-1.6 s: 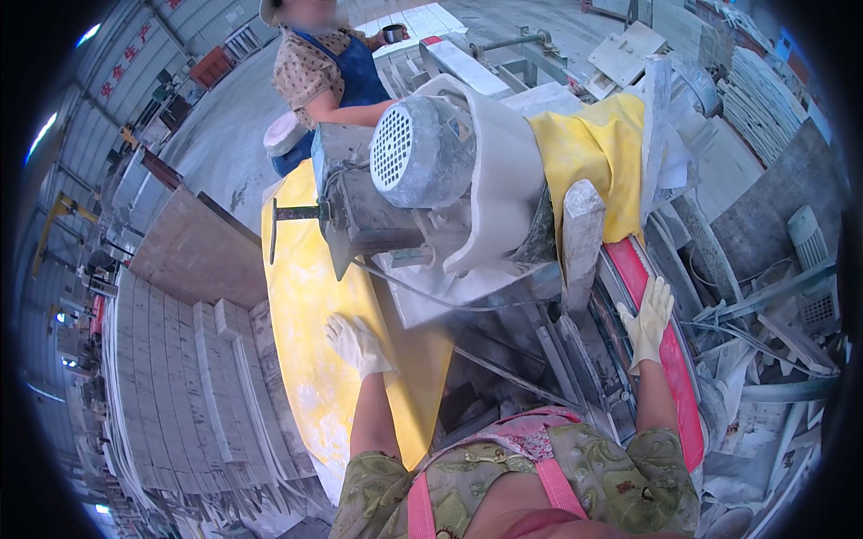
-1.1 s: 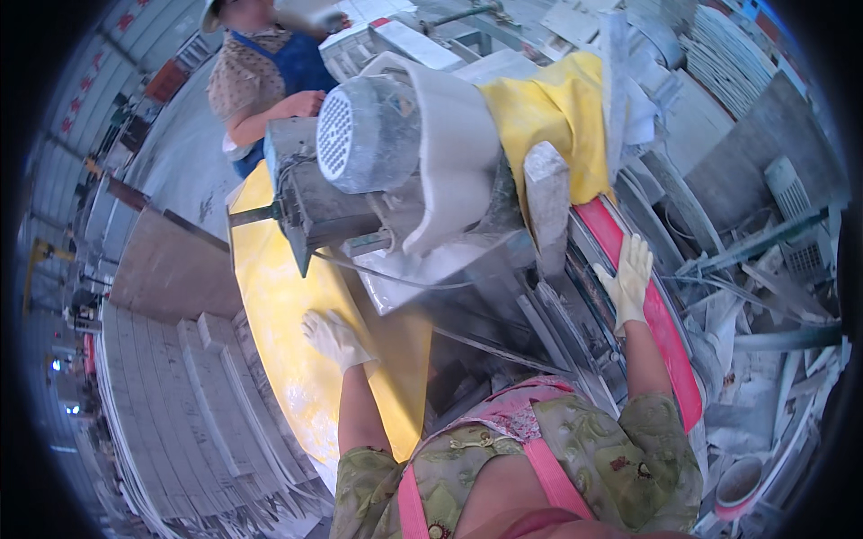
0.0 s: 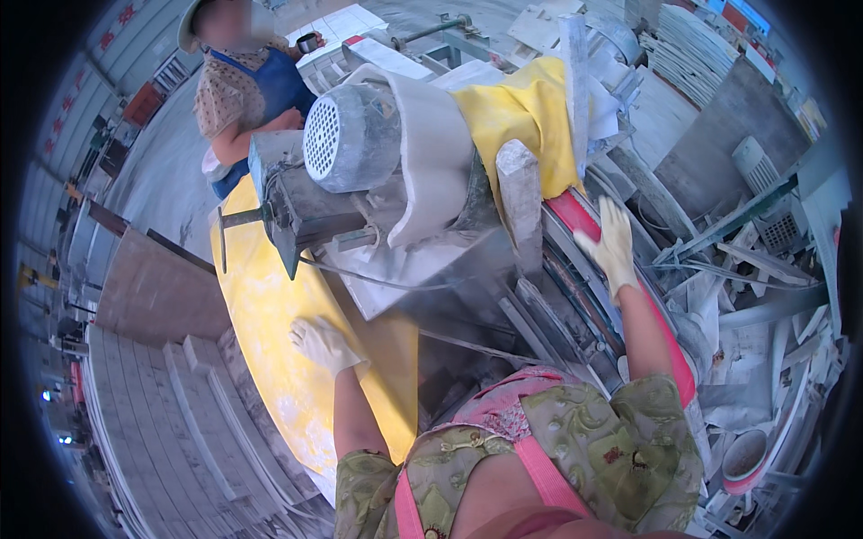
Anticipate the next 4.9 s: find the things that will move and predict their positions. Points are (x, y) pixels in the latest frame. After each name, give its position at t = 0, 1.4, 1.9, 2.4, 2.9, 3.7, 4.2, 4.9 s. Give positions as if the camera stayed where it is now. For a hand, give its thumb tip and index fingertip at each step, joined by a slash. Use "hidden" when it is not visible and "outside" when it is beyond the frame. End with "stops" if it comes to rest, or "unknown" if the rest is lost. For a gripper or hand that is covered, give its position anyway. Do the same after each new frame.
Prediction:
left hand: (316, 317)/(298, 320) (306, 320)/(288, 325) (307, 324)/(288, 327) (311, 322)/(291, 326) (312, 321)/(292, 325) (310, 322)/(290, 326) (306, 321)/(289, 326) (299, 325)/(283, 327)
right hand: (575, 228)/(598, 196) (566, 254)/(602, 226) (568, 255)/(603, 227) (568, 257)/(604, 228) (570, 257)/(605, 227) (570, 255)/(604, 226) (570, 248)/(600, 225) (580, 187)/(578, 191)

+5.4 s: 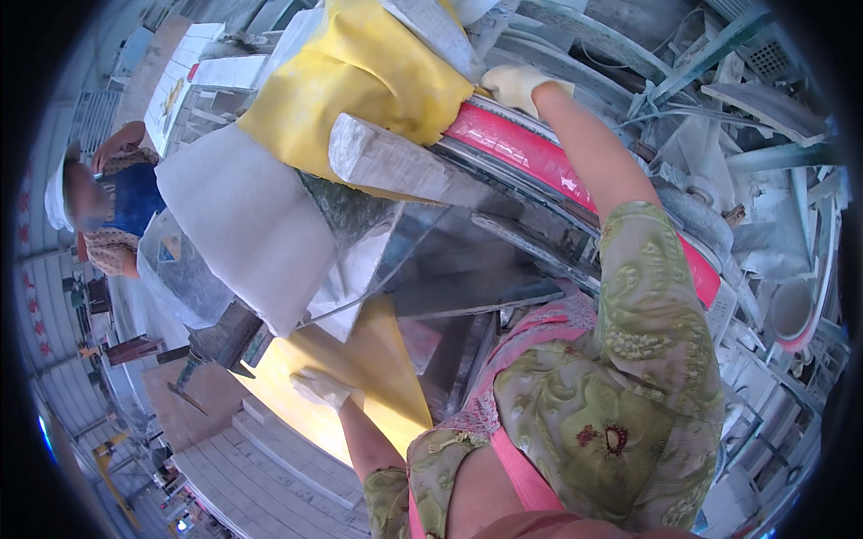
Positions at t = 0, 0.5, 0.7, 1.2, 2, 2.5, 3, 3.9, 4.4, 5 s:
crumpled yellow rubber sheet: (353, 78) (353, 78) (353, 78) (376, 63) (349, 67) (366, 64) (360, 70) (370, 50) (342, 74) (361, 76)
long grey stone bar: (431, 30) (394, 6) (394, 4) (476, 7) outside outside outside (563, 21) outside outside
left hand: (301, 370)/(298, 374) (310, 395)/(311, 385) (395, 352)/(392, 338) (461, 103)/(459, 83) (477, 151)/(463, 112) (466, 113)/(448, 77) (458, 116)/(458, 109) (457, 36)/(467, 23) (455, 35)/(467, 19) (396, 68)/(412, 51)
right hand: (494, 93)/(489, 86) (410, 32)/(434, 2) (420, 20)/outside (489, 23)/outside (465, 62)/(463, 31) (479, 55)/(478, 27) (463, 53)/(468, 21) (529, 55)/(527, 12) (459, 60)/(465, 14) (428, 46)/(439, 17)

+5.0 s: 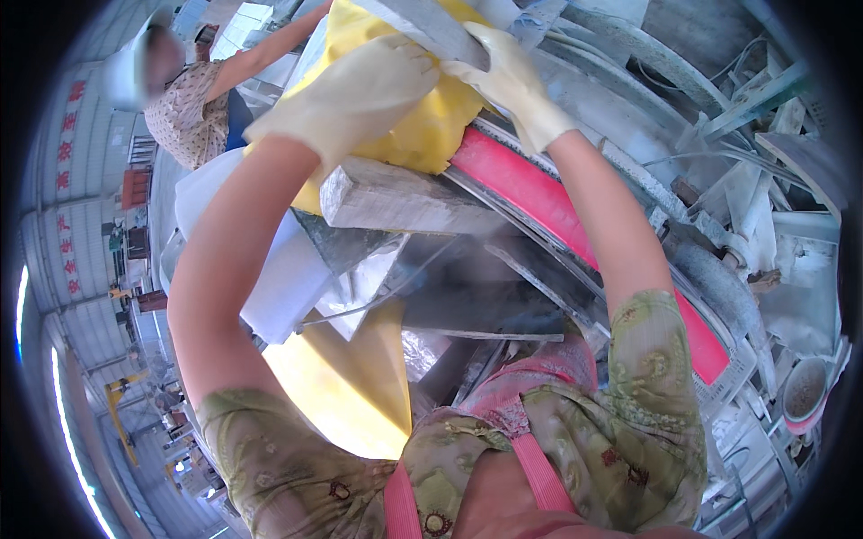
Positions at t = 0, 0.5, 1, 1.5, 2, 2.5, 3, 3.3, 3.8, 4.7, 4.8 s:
crumpled yellow rubber sheet: (398, 121) (398, 121) (398, 121) (398, 121) (398, 121) (355, 118) (349, 128) (353, 127) (361, 119) stops
long grey stone bar: (421, 22) (391, 35) (412, 86) stops
left hand: (399, 97)/(418, 76) (416, 319)/(426, 285) (401, 384)/(398, 366) (419, 371)/(420, 353) (364, 329)/(367, 307) (281, 189)/(283, 183) (257, 193)/(258, 189) (269, 186)/(271, 181) (276, 204)/(276, 198) (268, 206)/(267, 198) (269, 204)/(267, 196)
right hand: (439, 70)/(457, 33) (435, 66)/(463, 32) (474, 145)/(468, 134) (429, 167)/(418, 129) (476, 193)/(472, 175) (458, 225)/(459, 191) (446, 238)/(448, 193) (445, 241)/(449, 190) (438, 245)/(453, 192) (431, 225)/(449, 176) (431, 225)/(449, 176)

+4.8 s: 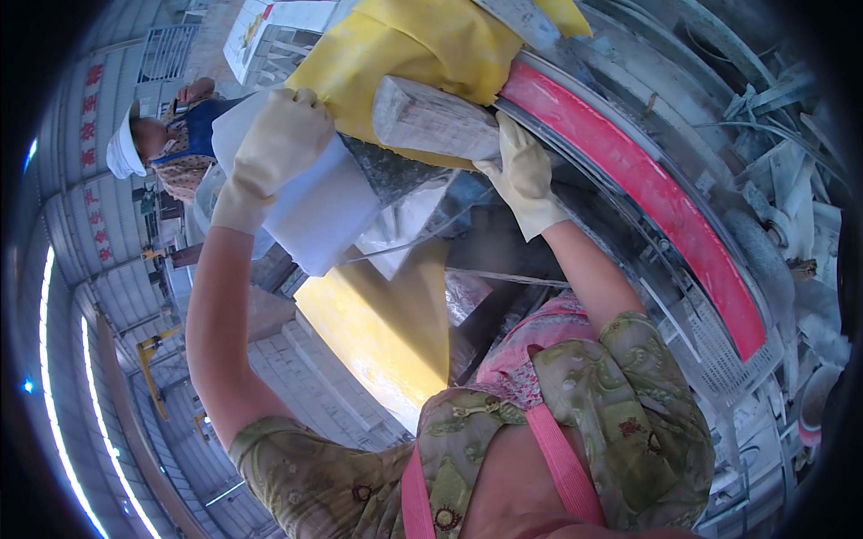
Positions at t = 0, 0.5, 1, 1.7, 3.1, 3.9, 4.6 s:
crumpled yellow rubber sheet: (418, 47) (414, 49) (420, 46) (398, 36) stops
left hand: (312, 134)/(311, 126) (311, 127)/(320, 114) (305, 133)/(309, 128) (310, 158)/(315, 126) (428, 335)/(401, 328) stops
right hand: (481, 162)/(501, 113) (481, 162)/(500, 112) (481, 162)/(501, 114) (483, 164)/(503, 113) (667, 219)/(695, 178) stops

